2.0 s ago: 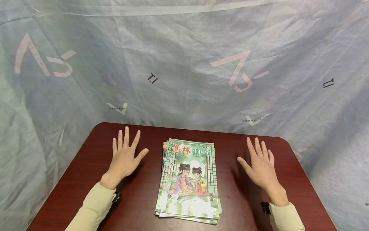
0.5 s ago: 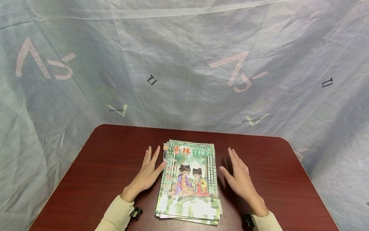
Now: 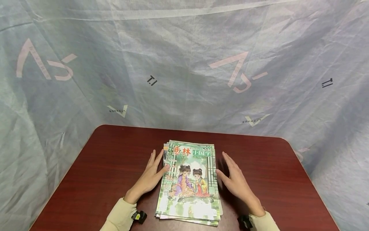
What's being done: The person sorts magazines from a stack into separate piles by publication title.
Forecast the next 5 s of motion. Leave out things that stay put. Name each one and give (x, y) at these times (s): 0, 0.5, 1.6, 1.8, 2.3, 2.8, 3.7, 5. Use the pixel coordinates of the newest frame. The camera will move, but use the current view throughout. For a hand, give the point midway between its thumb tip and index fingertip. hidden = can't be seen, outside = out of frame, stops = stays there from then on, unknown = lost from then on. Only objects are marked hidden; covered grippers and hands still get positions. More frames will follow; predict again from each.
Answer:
green magazine with two girls on the cover: (190, 178) (190, 178) (190, 178) (190, 177) (190, 178) (190, 178) (191, 172) (221, 173)
left hand: (166, 157) (168, 160) (170, 163) (170, 163) (171, 162) (171, 164) (170, 162) (197, 164)
right hand: (220, 161) (215, 167) (214, 169) (214, 169) (213, 168) (213, 168) (215, 164) (245, 165)

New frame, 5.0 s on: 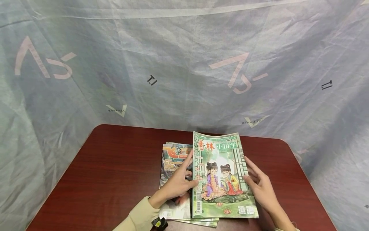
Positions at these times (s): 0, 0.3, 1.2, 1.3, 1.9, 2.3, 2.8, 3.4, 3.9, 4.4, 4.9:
green magazine with two girls on the cover: (220, 174) (219, 174) (243, 178) (245, 178) (252, 180) stops
left hand: (196, 164) (198, 163) (220, 173) (222, 174) (229, 177) (232, 178) (233, 179) (233, 180) (234, 179) (226, 175) (207, 167)
right hand: (244, 166) (245, 166) (269, 171) (270, 172) (278, 174) (278, 174) (279, 177) (277, 179) (271, 180) (263, 172) (239, 165)

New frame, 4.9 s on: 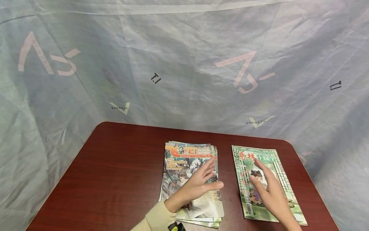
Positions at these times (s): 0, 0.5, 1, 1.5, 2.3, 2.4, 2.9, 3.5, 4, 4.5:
left hand: (220, 168) (185, 157) (169, 151) (163, 152) (165, 160) (165, 161) (167, 162) (172, 161) (171, 165) (170, 165)
right hand: (253, 167) (240, 164) (225, 163) (219, 169) (216, 177) (215, 178) (215, 180) (216, 179) (218, 176) (218, 176)

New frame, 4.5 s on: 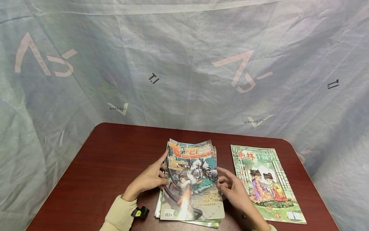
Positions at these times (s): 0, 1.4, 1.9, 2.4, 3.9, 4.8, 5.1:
magazine with orange title and fantasy cover: (191, 180) (161, 163) (147, 160) (137, 163) (130, 169) stops
left hand: (169, 165) (141, 154) (126, 153) (115, 153) (108, 153) (109, 153) (111, 152)
right hand: (218, 176) (188, 161) (171, 158) (159, 160) (152, 170) (148, 177) (149, 176)

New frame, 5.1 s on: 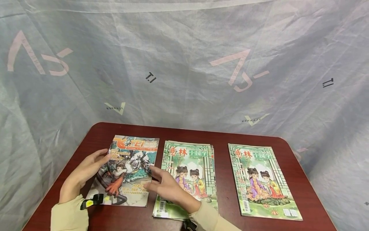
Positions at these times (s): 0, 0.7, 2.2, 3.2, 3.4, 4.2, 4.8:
green magazine with two girls on the cover: (187, 179) (187, 179) (187, 179) (188, 178) (188, 179) (193, 180) (195, 178)
left hand: (108, 152) (127, 150) (164, 159) (164, 169) (165, 168) (169, 170) (169, 169)
right hand: (147, 176) (167, 170) (210, 166) (212, 173) (212, 173) (217, 173) (219, 170)

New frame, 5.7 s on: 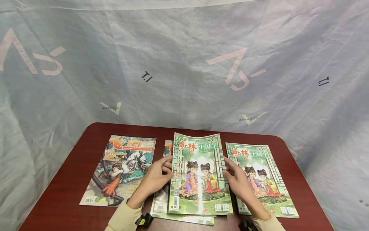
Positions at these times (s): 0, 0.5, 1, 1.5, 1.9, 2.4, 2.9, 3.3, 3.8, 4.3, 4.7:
green magazine with two girls on the cover: (199, 173) (215, 173) (235, 174) (253, 178) (260, 179) stops
left hand: (173, 166) (190, 165) (210, 170) (227, 175) (235, 175) (238, 175) (239, 177) (241, 180) stops
right hand: (224, 164) (240, 164) (260, 165) (276, 170) (282, 170) (282, 171) (283, 172) (287, 172) stops

